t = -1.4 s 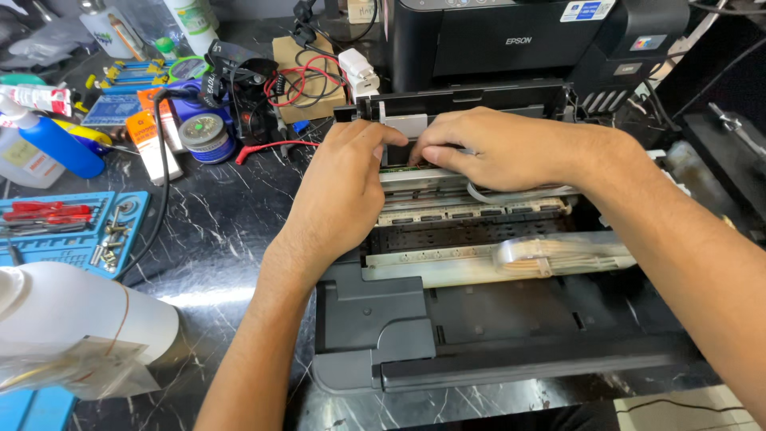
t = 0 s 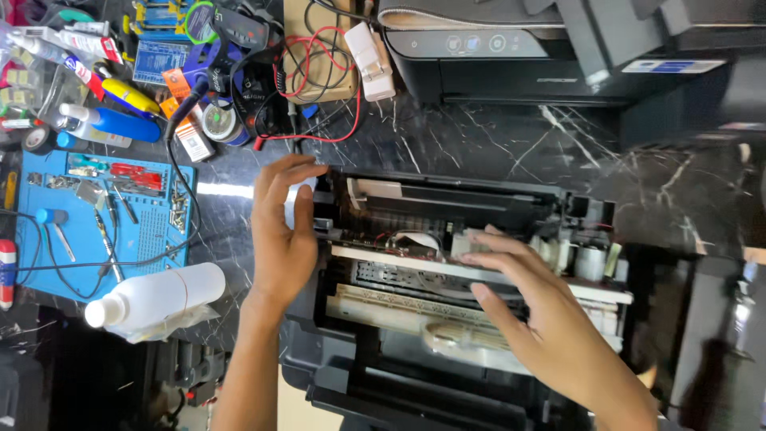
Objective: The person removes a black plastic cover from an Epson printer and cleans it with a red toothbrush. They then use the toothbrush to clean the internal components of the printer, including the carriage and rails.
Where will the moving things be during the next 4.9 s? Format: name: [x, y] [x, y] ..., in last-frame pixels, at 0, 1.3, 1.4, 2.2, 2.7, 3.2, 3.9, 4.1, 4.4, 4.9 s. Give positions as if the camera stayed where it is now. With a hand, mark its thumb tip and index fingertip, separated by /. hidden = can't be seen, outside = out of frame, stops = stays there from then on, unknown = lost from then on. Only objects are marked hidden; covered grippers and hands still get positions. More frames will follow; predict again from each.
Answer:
left hand: [302, 192]/[324, 177] [300, 184]/[309, 162] [300, 183]/[310, 162] [299, 188]/[310, 168] [394, 226]/[398, 228] [402, 251]/[425, 231] [411, 256]/[435, 237] [394, 257]/[434, 236] [344, 219]/[370, 211] [316, 214]/[320, 190]
right hand: [481, 296]/[460, 271] [411, 245]/[393, 233] [410, 244]/[393, 232] [464, 228]/[441, 220] [571, 280]/[545, 263] [551, 296]/[539, 259] [542, 301]/[534, 272] [523, 287]/[505, 260] [469, 262]/[453, 247] [450, 278]/[438, 243]

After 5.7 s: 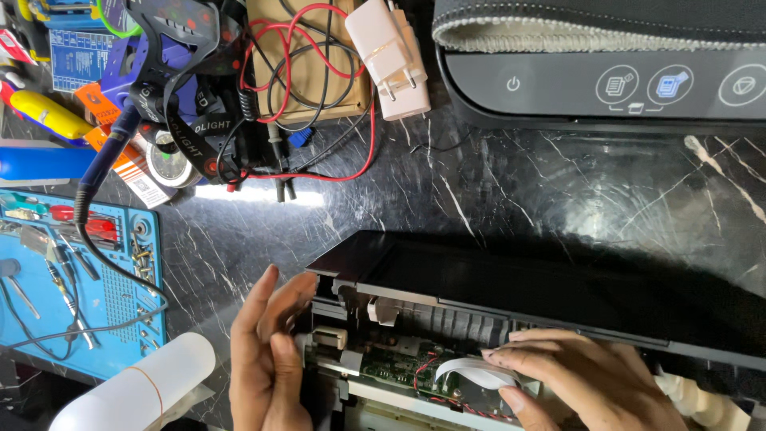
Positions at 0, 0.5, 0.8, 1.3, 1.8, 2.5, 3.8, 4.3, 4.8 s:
left hand: [282, 344]/[273, 284] [281, 337]/[279, 281] [287, 356]/[288, 288] [302, 405]/[327, 325] outside/[284, 379] outside outside outside/[317, 407] outside/[316, 407]
right hand: [512, 402]/[493, 360] [511, 397]/[494, 358] [506, 400]/[501, 348] outside/[516, 384] outside outside [474, 407]/[458, 397] [479, 383]/[457, 380] [489, 388]/[456, 370]

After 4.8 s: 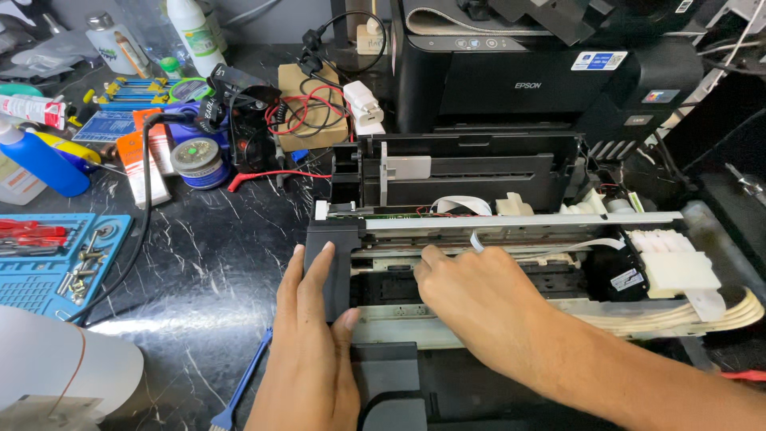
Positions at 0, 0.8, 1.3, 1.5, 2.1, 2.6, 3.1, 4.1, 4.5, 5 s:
long black perforated plastic cover: [401, 286] [401, 286] [401, 286] [401, 286] [401, 286] [401, 286] [401, 286] [466, 277] [479, 278] [483, 275]
left hand: [347, 322]/[334, 257] [326, 312]/[293, 255] [334, 335]/[286, 269] [333, 340]/[288, 275] [336, 329]/[295, 268] [325, 317]/[292, 258] [323, 316]/[294, 254] [339, 315]/[338, 249] [414, 317]/[415, 254] [432, 300]/[411, 222]
right hand: [479, 308]/[445, 296] [465, 301]/[443, 306] [445, 311]/[380, 297] [474, 306]/[430, 298] [441, 297]/[462, 309] [475, 298]/[455, 304] [489, 298]/[460, 298] [452, 285]/[451, 291] [442, 280]/[436, 275] [434, 283]/[429, 273]

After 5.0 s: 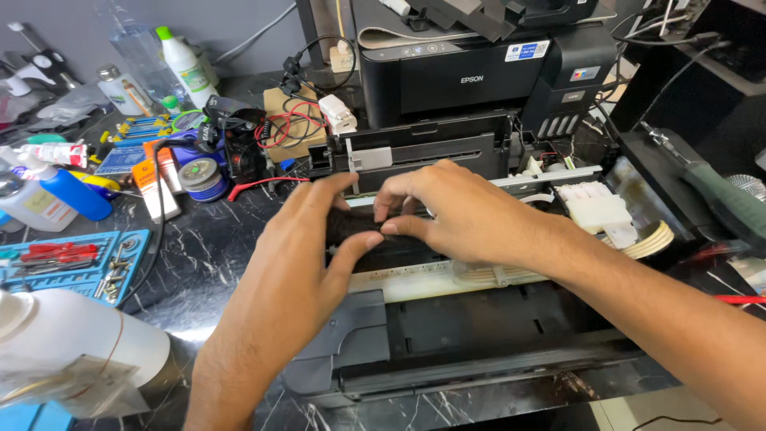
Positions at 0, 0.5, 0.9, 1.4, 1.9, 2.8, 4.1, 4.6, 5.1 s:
long black perforated plastic cover: [425, 227] [308, 232] [419, 270] [419, 308] [446, 328] outside outside outside outside
red toothbrush: [740, 299] [740, 299] [740, 299] [740, 299] [740, 299] outside outside outside outside
left hand: [375, 240]/[355, 186] [225, 288]/[115, 188] [329, 311]/[291, 269] [383, 339]/[436, 244] [390, 283]/[475, 253] [575, 346]/[644, 379] outside outside outside
right hand: [387, 237]/[383, 231] [364, 277]/[356, 183] [511, 261]/[522, 217] outside/[509, 303] [673, 355]/[652, 327] outside outside outside outside

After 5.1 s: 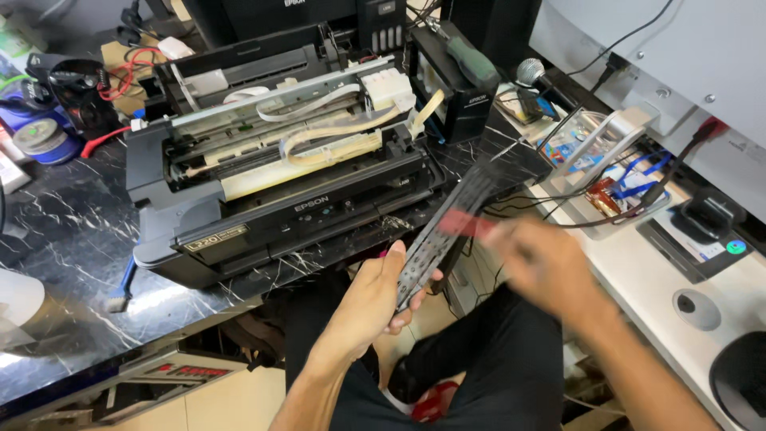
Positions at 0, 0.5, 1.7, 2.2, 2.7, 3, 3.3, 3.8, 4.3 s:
long black perforated plastic cover: [445, 230] [463, 222] [458, 215] [456, 215] [461, 211] [465, 217] [469, 216] [472, 220] [474, 225]
red toothbrush: [488, 230] [476, 252] [560, 158] [554, 166] [555, 172] [589, 153] [573, 168] [577, 168] [581, 173]
left hand: [404, 247]/[444, 288] [416, 242]/[457, 285] [406, 238]/[445, 283] [411, 236]/[444, 278] [418, 238]/[451, 277] [423, 238]/[441, 295] [418, 238]/[449, 285] [427, 243]/[454, 286] [422, 247]/[454, 286]
right hand: [496, 250]/[493, 248] [479, 273]/[493, 283] [555, 174]/[569, 195] [559, 186]/[563, 212] [543, 190]/[545, 204] [572, 166]/[582, 185] [575, 181]/[576, 211] [577, 181]/[599, 221] [570, 184]/[585, 202]

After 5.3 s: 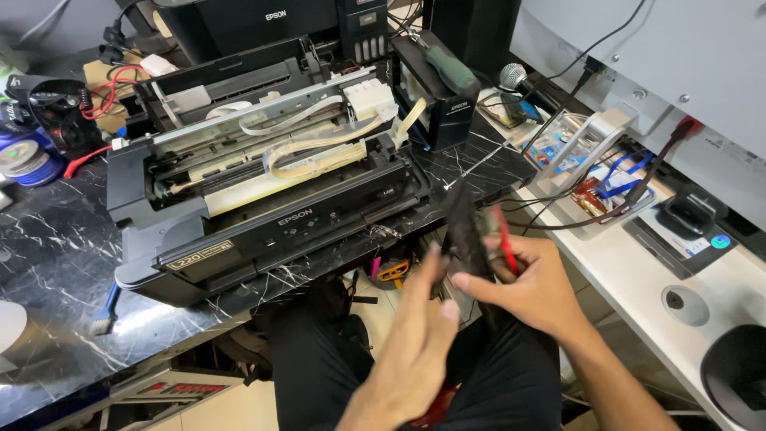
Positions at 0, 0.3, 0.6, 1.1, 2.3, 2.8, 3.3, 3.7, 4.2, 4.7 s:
long black perforated plastic cover: [472, 251] [427, 282] [404, 291] [458, 213] [443, 229] [446, 233] [442, 233] [445, 241] stops
red toothbrush: [506, 242] [459, 275] [440, 286] [452, 236] [461, 262] [471, 245] [462, 261] [447, 285] [450, 290] [449, 292]
left hand: [454, 312]/[435, 256] [341, 325]/[403, 248] [300, 302]/[376, 300] [383, 252]/[438, 269] [398, 256]/[433, 308] [402, 257]/[429, 314] [400, 260]/[433, 310] [405, 266]/[430, 317] [403, 264]/[430, 319] [407, 264]/[426, 337]
right hand: [458, 286]/[458, 267] [426, 322]/[407, 290] [422, 315]/[417, 272] [458, 237]/[438, 222] [497, 287]/[483, 284] [522, 274]/[443, 258] [494, 278]/[477, 277] [484, 310]/[496, 327] [500, 316]/[503, 325] [489, 312]/[480, 313]

